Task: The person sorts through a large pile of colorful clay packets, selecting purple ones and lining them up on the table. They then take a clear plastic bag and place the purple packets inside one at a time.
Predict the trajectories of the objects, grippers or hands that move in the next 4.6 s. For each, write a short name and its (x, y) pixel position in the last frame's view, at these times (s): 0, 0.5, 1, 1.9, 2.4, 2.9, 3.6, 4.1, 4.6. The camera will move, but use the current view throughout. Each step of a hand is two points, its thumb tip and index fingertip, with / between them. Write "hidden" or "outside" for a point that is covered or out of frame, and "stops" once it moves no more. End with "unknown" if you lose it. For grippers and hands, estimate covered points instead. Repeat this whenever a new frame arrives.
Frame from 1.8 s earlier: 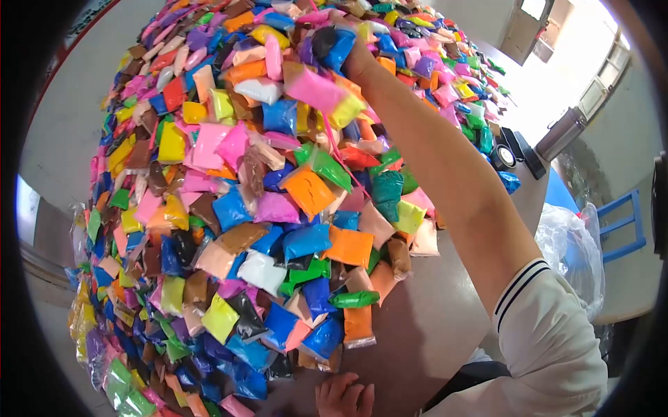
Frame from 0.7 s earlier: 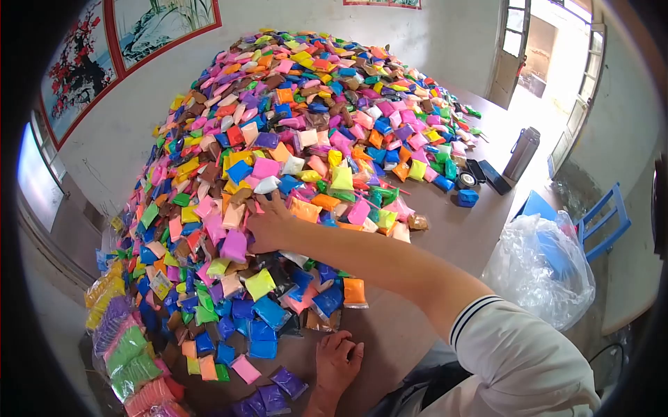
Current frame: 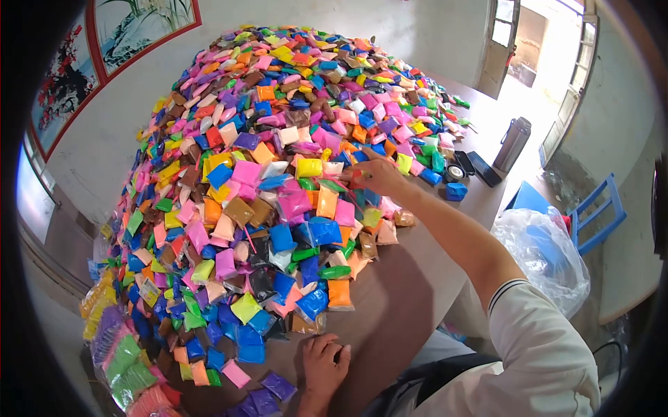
purple clay packet: (246, 141) (246, 141) (246, 141) (246, 141) (246, 141) (246, 141) (246, 141) (278, 150) (301, 146)
right hand: (358, 178)/(351, 170) (383, 164)/(381, 152) (386, 181)/(389, 168) (343, 220)/(330, 204) (321, 212)/(318, 191) (265, 230)/(263, 217) (303, 150)/(306, 146) (280, 141)/(284, 132) (316, 135)/(316, 132)

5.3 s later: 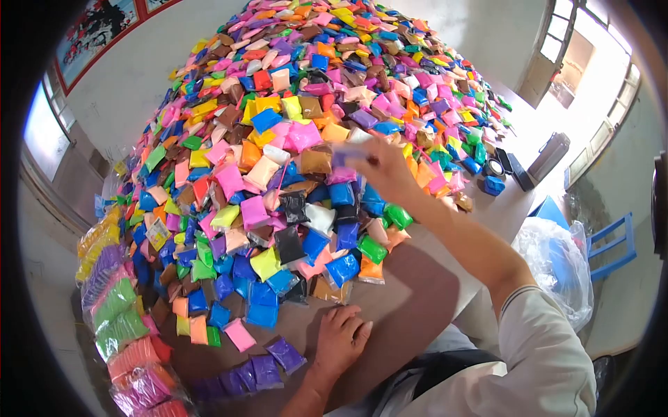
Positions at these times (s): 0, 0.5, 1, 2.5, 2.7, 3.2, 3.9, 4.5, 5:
purple clay packet: (349, 156) (352, 326) (352, 323) (334, 335) (308, 342) (293, 358) (288, 361) (283, 364) (283, 364)
left hand: (369, 325)/(361, 323) (347, 318)/(351, 314) (358, 321)/(356, 311) (367, 326)/(361, 322) (377, 325)/(370, 314) (383, 339)/(385, 330) (387, 330)/(382, 324) (382, 327)/(380, 321) (387, 334)/(386, 320)
right hand: (349, 162)/(344, 147) (367, 329)/(356, 311) (359, 305)/(359, 302) (340, 310)/(335, 304) (317, 314)/(314, 302) (308, 340)/(298, 321) (282, 379)/(269, 363) (280, 371)/(255, 363) (323, 342)/(305, 322)

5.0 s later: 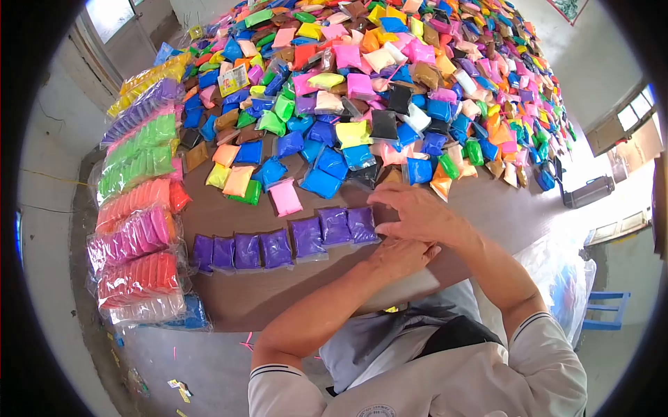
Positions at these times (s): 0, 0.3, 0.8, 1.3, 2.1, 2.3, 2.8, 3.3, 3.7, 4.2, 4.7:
purple clay packet: hidden hidden hidden hidden (385, 60) (416, 85) (442, 197) (428, 209) (430, 218) (430, 216) (443, 203)
left hand: (435, 251)/(436, 239) (435, 247)/(437, 230) (432, 246)/(433, 229) (435, 252)/(430, 245) (438, 250)/(433, 244) (440, 247)/(434, 242) (436, 221)/(435, 231) (430, 218)/(424, 225) (437, 234)/(427, 235) (440, 231)/(427, 234) (439, 242)/(433, 238)
right hand: (382, 229)/(373, 202) (359, 244)/(341, 205) (358, 247)/(339, 214) (399, 158)/(399, 146) (404, 62)/(402, 56) (439, 87)/(433, 84) (462, 203)/(456, 191) (460, 220)/(460, 207) (447, 217)/(443, 202) (448, 226)/(439, 205) (464, 195)/(451, 192)

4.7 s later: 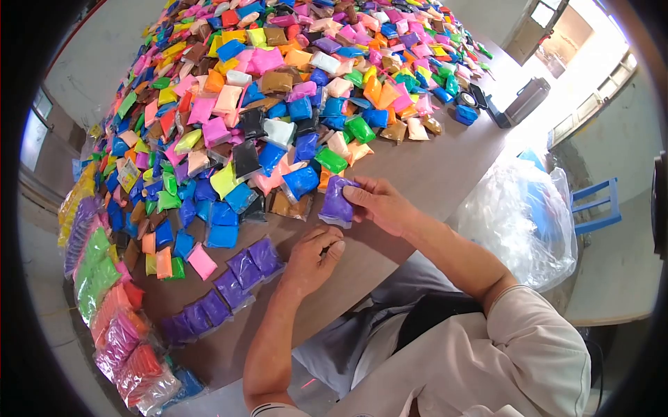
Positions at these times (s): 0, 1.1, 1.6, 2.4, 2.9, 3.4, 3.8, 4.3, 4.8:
purple clay packet: (338, 201) (290, 242) (291, 247) (287, 248) (279, 247) stops
left hand: (343, 246)/(339, 242) (362, 263)/(356, 250) (362, 264)/(359, 243) (362, 272)/(358, 242) (350, 251)/(342, 250) (349, 248)/(339, 257) (349, 248)/(341, 254) (361, 236)/(348, 247) (357, 238)/(343, 250)
right hand: (345, 190)/(333, 191) (282, 235)/(277, 224) (287, 243)/(278, 230) (289, 236)/(295, 229) (367, 187)/(369, 168) (419, 121)/(436, 105) (414, 100)/(425, 90) (434, 77)/(441, 74) (434, 77)/(458, 82)

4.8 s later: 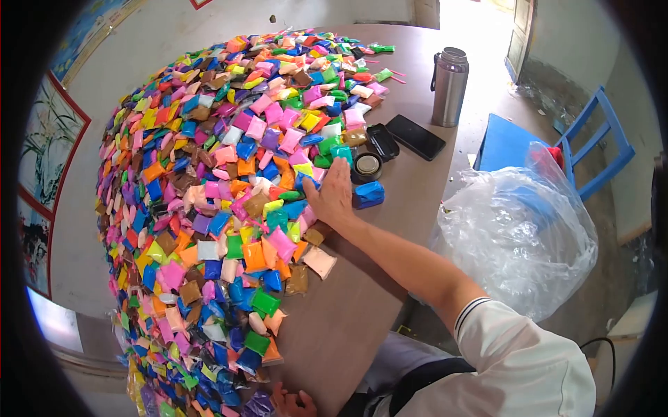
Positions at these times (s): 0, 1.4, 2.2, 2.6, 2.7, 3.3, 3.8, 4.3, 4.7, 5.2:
purple clay packet: hidden hidden hidden hidden hidden (288, 145) (304, 238) (305, 350) (273, 384) (280, 389)
left hand: (301, 391)/(297, 400) (299, 389)/(295, 397) (298, 388)/(294, 397) (297, 387)/(293, 396) (297, 388)/(294, 396) (298, 391)/(296, 401) (299, 395)/(296, 403) (297, 396)/(293, 398) (308, 401)/(303, 402) (340, 406)/(336, 409)
right hand: (306, 182)/(339, 158) (229, 112)/(219, 130) (255, 124)/(261, 124) (298, 138)/(297, 134) (296, 140)/(294, 138) (295, 143)/(295, 142) (309, 239)/(307, 239) (304, 358)/(301, 358) (271, 389)/(270, 385) (276, 391)/(271, 378)

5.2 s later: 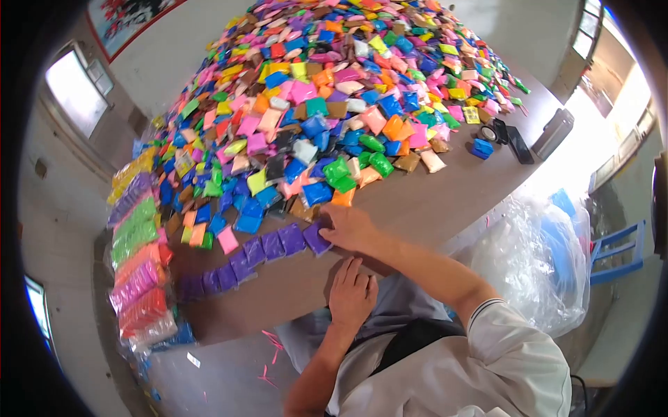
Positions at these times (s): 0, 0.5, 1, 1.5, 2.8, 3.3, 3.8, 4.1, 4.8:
left hand: (372, 280)/(364, 281) (371, 278)/(363, 284) (371, 272)/(363, 280) (378, 258)/(368, 270) (373, 260)/(366, 269) (373, 262)/(366, 269) (285, 283)/(282, 292) (282, 280)/(279, 289) (278, 280)/(276, 291)
right hand: (323, 230)/(328, 216) (341, 225)/(341, 217) (378, 168)/(377, 140) (381, 117)/(383, 97) (345, 79)/(349, 58) (369, 99)/(366, 86) (390, 98)/(384, 85) (406, 89)/(402, 80) (346, 83)/(344, 72)

